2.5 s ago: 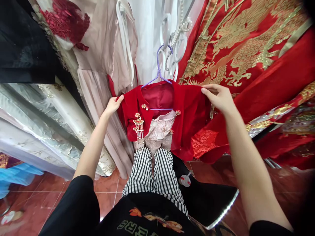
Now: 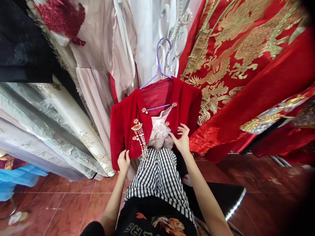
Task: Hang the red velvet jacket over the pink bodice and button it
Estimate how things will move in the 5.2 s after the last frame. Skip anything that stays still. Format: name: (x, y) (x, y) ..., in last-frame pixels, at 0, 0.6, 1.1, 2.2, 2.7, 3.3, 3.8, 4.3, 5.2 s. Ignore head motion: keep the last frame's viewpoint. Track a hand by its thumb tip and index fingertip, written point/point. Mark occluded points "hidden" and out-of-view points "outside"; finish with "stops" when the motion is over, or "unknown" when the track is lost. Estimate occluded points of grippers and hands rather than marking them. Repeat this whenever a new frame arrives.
red velvet jacket: (170, 115) (168, 120) (164, 120) (161, 121) (158, 121) (157, 120) stops
left hand: (128, 152)/(128, 151) (153, 121)/(147, 113) (140, 108)/(134, 107) (156, 113)/(154, 109) (155, 115)/(153, 112) (157, 114)/(156, 110) (158, 113)/(158, 112) (159, 113)/(158, 112) (157, 111)/(158, 110)
right hand: (172, 133)/(180, 125) (163, 145)/(159, 143) (166, 112)/(171, 101) (164, 110)/(162, 109) (159, 114)/(158, 110) (159, 110)/(158, 106) stops

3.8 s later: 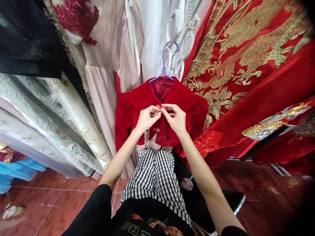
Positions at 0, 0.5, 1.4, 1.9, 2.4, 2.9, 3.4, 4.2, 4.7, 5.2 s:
right hand: (163, 109)/(161, 105) (163, 109)/(162, 105) (163, 108)/(162, 104) (162, 107)/(162, 104) (161, 106)/(161, 104) (163, 106)/(162, 103) (162, 107)/(162, 103) (164, 106)/(165, 100) (165, 105)/(166, 99) (161, 124)/(162, 123)

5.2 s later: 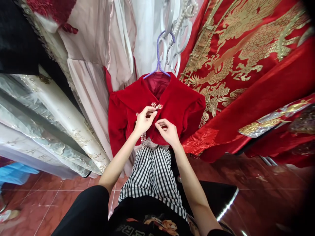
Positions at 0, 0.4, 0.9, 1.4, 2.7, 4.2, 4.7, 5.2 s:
left hand: (156, 112)/(156, 110) (160, 117)/(161, 111) (152, 121)/(151, 119) (141, 118)/(137, 119) (136, 120)/(135, 117) (142, 120)/(141, 117) (138, 122)/(136, 119) (141, 136)/(142, 132)
right hand: (157, 123)/(158, 122) (159, 122)/(162, 125) (166, 128)/(168, 128) (161, 135)/(167, 121) (172, 133)/(171, 132) (143, 118)/(143, 113) (145, 123)/(146, 115) (146, 133)/(150, 128)

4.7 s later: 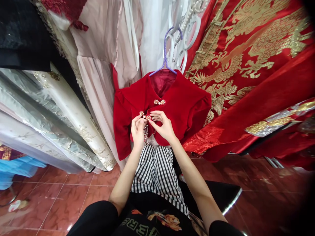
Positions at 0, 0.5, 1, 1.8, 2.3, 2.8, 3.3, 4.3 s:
left hand: (143, 119)/(141, 116) (145, 133)/(146, 129) (154, 126)/(155, 121) (158, 131)/(140, 124) (148, 149)/(133, 136) (149, 139)/(140, 129) (145, 129)/(136, 122) (151, 136)/(150, 130)
right hand: (150, 120)/(151, 112) (150, 131)/(154, 125) (159, 128)/(158, 127) (153, 135)/(158, 123) (161, 134)/(162, 123) (167, 132)/(166, 127) (165, 137)/(162, 133) (170, 140)/(167, 139)

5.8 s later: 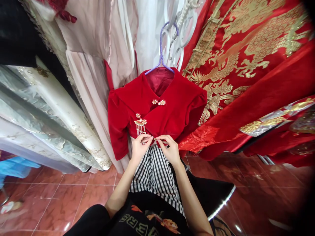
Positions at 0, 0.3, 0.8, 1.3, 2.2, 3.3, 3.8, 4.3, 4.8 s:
left hand: (152, 138)/(151, 137) (150, 137)/(148, 137) (150, 139)/(147, 136) (150, 139)/(148, 137) (118, 134)/(120, 135) (148, 136)/(147, 136) (139, 116)/(140, 116) (139, 113)/(142, 125) (158, 103)/(159, 102)
right hand: (159, 139)/(156, 139) (155, 139)/(153, 135) (152, 138)/(149, 135) (152, 138)/(150, 134) (190, 133)/(190, 131) (151, 137)/(152, 135) (154, 140)/(155, 137) (155, 141)/(155, 138) (158, 142)/(158, 138)

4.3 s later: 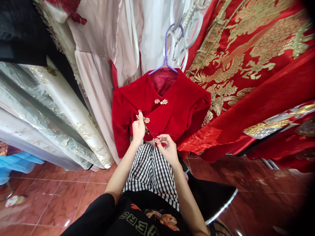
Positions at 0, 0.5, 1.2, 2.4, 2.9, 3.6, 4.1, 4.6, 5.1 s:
red velvet jacket: (161, 112) (162, 113) (162, 112) (134, 114) (85, 128) (152, 181) (160, 181) stops
pink embroidered bodice: (154, 142) (154, 142) (154, 142) (154, 142) (154, 142) (154, 142) (158, 125) (158, 124) (158, 122)
left hand: (142, 113)/(145, 125) (161, 103)/(162, 102) (161, 101)/(162, 103) (143, 78)/(137, 83) (19, 121)/(31, 105) (165, 163)/(173, 168) (128, 87)/(127, 81) (130, 89)/(133, 87) (113, 92)/(117, 99)
right hand: (157, 140)/(157, 137) (160, 141)/(161, 138) (159, 142)/(158, 140) (193, 73)/(191, 89) (189, 80)/(186, 89) (188, 82)/(186, 91) (197, 90)/(194, 87) (195, 90)/(190, 90) (217, 100)/(208, 106)

